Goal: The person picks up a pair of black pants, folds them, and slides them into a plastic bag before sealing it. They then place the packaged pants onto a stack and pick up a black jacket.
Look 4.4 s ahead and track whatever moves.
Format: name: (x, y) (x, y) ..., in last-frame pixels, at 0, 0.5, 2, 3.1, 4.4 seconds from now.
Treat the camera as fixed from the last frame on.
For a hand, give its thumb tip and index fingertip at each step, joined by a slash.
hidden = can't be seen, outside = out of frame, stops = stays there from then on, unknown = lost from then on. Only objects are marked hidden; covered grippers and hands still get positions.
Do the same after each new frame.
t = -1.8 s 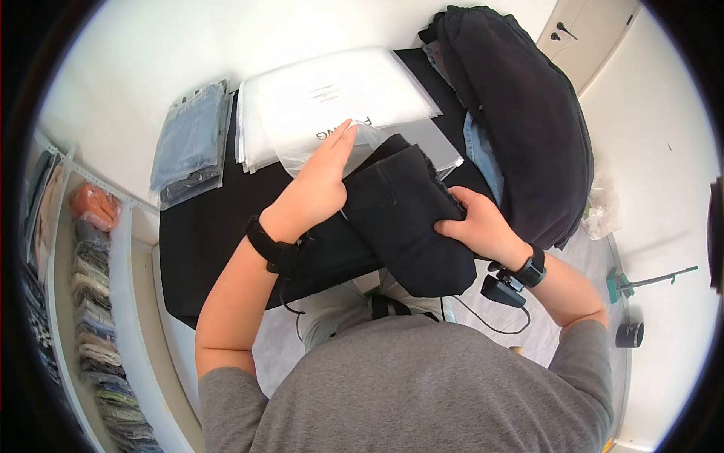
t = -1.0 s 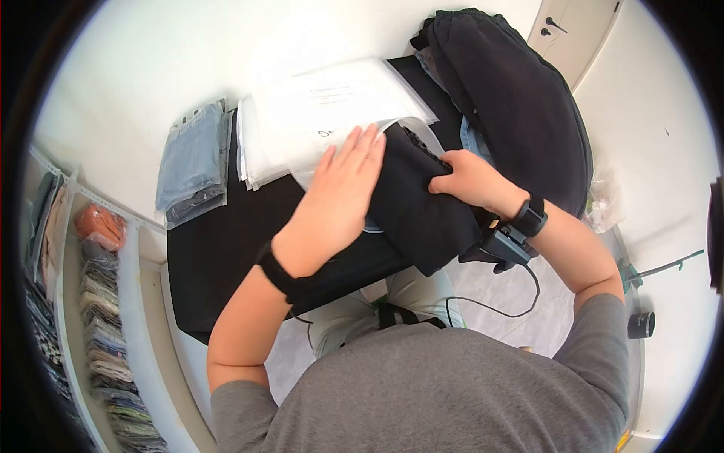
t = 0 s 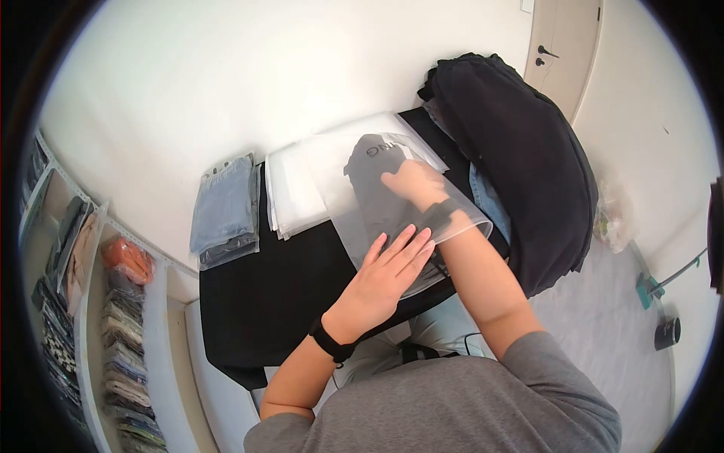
folded black pants: (382, 190) (369, 206) (336, 184) (333, 179) (341, 187)
translucent plastic zip bag: (390, 206) (381, 225) (363, 205) (355, 208) (354, 228)
left hand: (391, 277)/(431, 243) (361, 280)/(397, 253) (366, 296)/(392, 268) (346, 303)/(371, 281) (293, 226)/(294, 224)
right hand: (384, 176)/(404, 182) (412, 190)/(422, 172) (364, 202)/(338, 187) (327, 222)/(309, 198) (401, 188)/(398, 180)

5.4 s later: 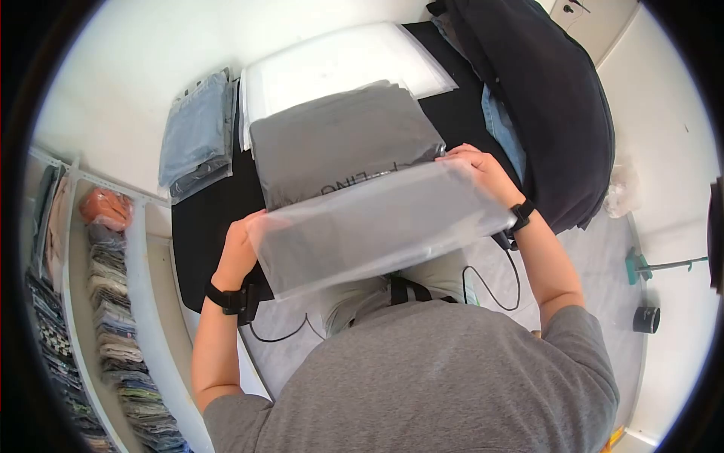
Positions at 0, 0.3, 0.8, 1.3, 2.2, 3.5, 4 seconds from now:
folded black pants: (345, 147) (350, 154) (358, 165) (361, 162) (352, 173) (340, 162) (355, 166)
translucent plastic zip bag: (360, 190) (350, 154) (358, 161) (361, 164) (352, 176) (343, 166) (358, 168)
left hand: (273, 227)/(283, 221) (252, 199)/(272, 222) (253, 202)/(267, 229) (254, 205)/(270, 231) (261, 221)/(273, 243) (329, 227)/(336, 184) (311, 200)/(321, 169)
right hand: (452, 168)/(443, 168) (456, 151)/(448, 170) (472, 140)/(456, 151) (472, 112)/(456, 125) (441, 174)/(445, 158) (387, 193)/(365, 170) (431, 98)/(432, 93)

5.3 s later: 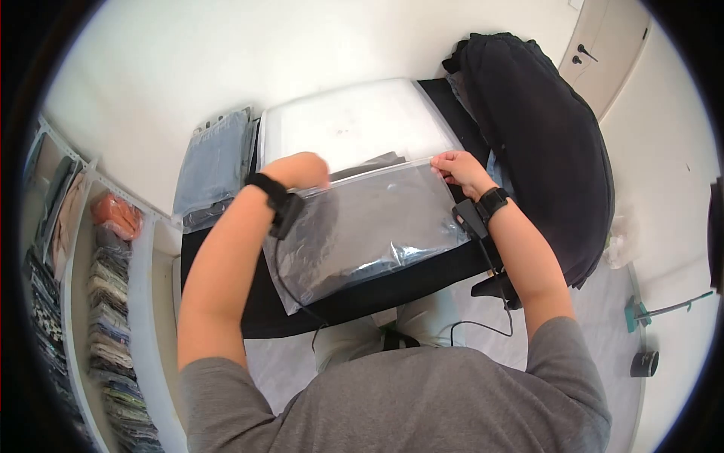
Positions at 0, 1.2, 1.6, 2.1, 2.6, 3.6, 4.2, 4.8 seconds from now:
folded black pants: (364, 223) (356, 222) (356, 254) (332, 226) (344, 222) (335, 241) (188, 145) (204, 148)
translucent plastic zip bag: (364, 225) (356, 224) (356, 251) (332, 218) (344, 222) (335, 241) (188, 145) (204, 148)
left hand: (324, 187)/(319, 184) (313, 284)/(310, 248) (254, 263)/(258, 259) (216, 276)/(229, 220) (258, 235)/(260, 230) (260, 280)/(271, 263) (173, 183)/(177, 176) (192, 170)/(202, 168)
right hand: (431, 160)/(431, 166) (438, 250)/(414, 214) (455, 265)/(459, 210) (420, 230)/(414, 215) (423, 213)/(421, 209) (438, 223)/(434, 201) (439, 236)/(437, 223) (432, 245)/(426, 234)

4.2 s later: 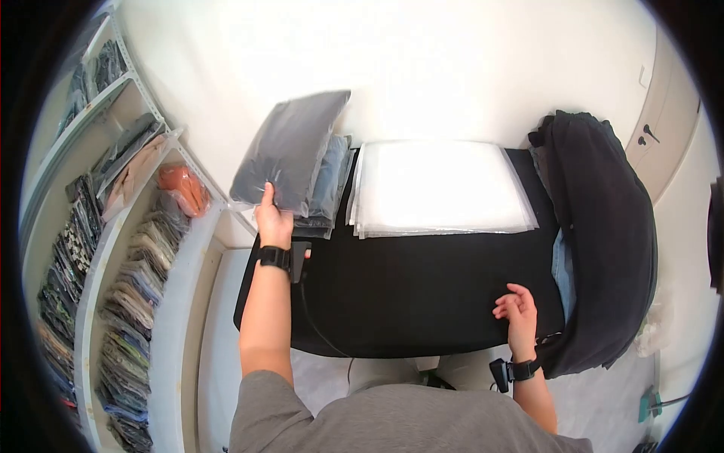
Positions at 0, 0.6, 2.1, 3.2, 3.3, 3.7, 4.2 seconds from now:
folded black pants: (291, 153) (302, 161) stops
translucent plastic zip bag: (291, 153) (302, 161) stops
black elastic-waist sweatpants: (611, 232) (611, 232) (624, 235) (629, 261) (629, 261) (601, 256) (608, 260)
left hand: (271, 184)/(275, 178) (289, 177)/(297, 179) (390, 222)/(383, 228) (483, 229)/(481, 231) (521, 238)/(517, 233) (559, 247)/(542, 250) (547, 236)/(542, 241)
right hand: (507, 298)/(506, 286) (498, 305)/(496, 294) (604, 219)/(590, 221) (611, 344)/(596, 331) (632, 291)/(619, 280) (622, 175)/(630, 174) (653, 173)/(649, 175)

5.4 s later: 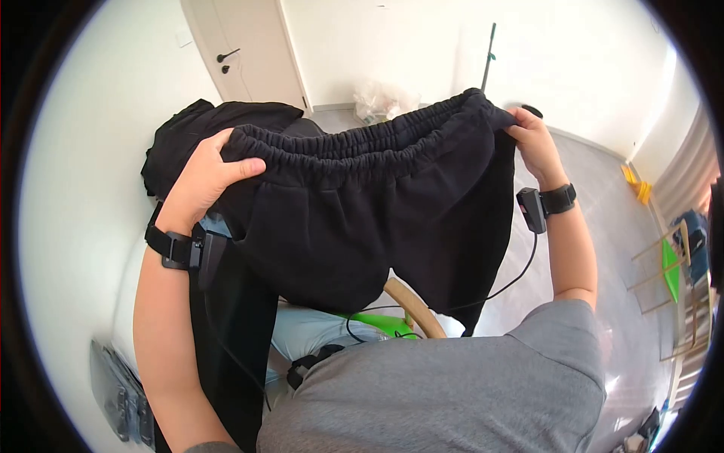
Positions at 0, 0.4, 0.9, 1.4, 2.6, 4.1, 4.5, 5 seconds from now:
black elastic-waist sweatpants: (379, 210) (364, 205) (359, 198) (359, 203) (343, 202) (338, 164) (266, 180) (194, 317)
left hand: (263, 164)/(261, 139) (236, 137)/(236, 126) (254, 146)/(252, 137) (252, 146)/(257, 137) (320, 125)/(332, 126) (328, 109)/(320, 81) unknown
right hand: (504, 130)/(496, 119) (488, 145)/(475, 122) (468, 114)/(462, 112) (467, 148)/(459, 141) (327, 158)/(338, 139) (404, 262)/(405, 249) (404, 270)/(403, 268) (341, 112)/(347, 98)

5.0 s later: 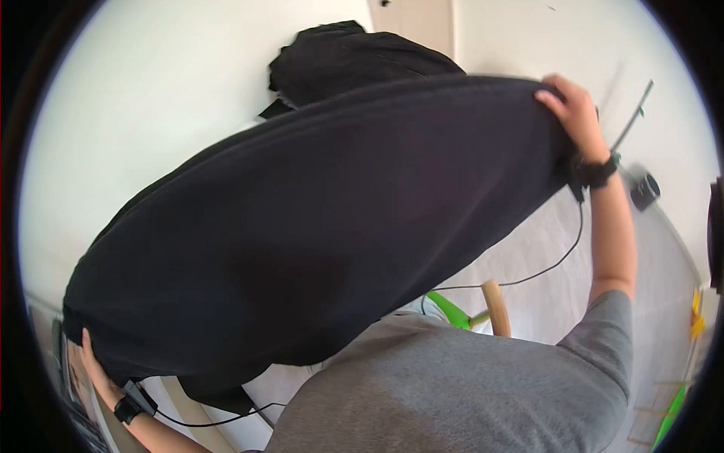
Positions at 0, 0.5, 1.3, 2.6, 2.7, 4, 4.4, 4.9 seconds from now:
black elastic-waist sweatpants: (328, 221) (251, 252) (235, 264) (216, 275) (210, 270) (216, 269) (216, 259) (248, 229)
left hand: (82, 331)/(87, 327) (153, 342)/(156, 346) (171, 369)/(164, 367) (210, 349)/(204, 336) (199, 334)/(197, 333) (168, 361)/(170, 355) (173, 354)/(165, 333) (242, 278)/(231, 261)
right hand: (536, 93)/(542, 83) (351, 90)/(337, 72) (374, 71)/(372, 63) (286, 236)/(275, 231) (269, 231)/(270, 224) (234, 295)/(219, 283) (234, 294)/(219, 282) (284, 221)/(279, 205)

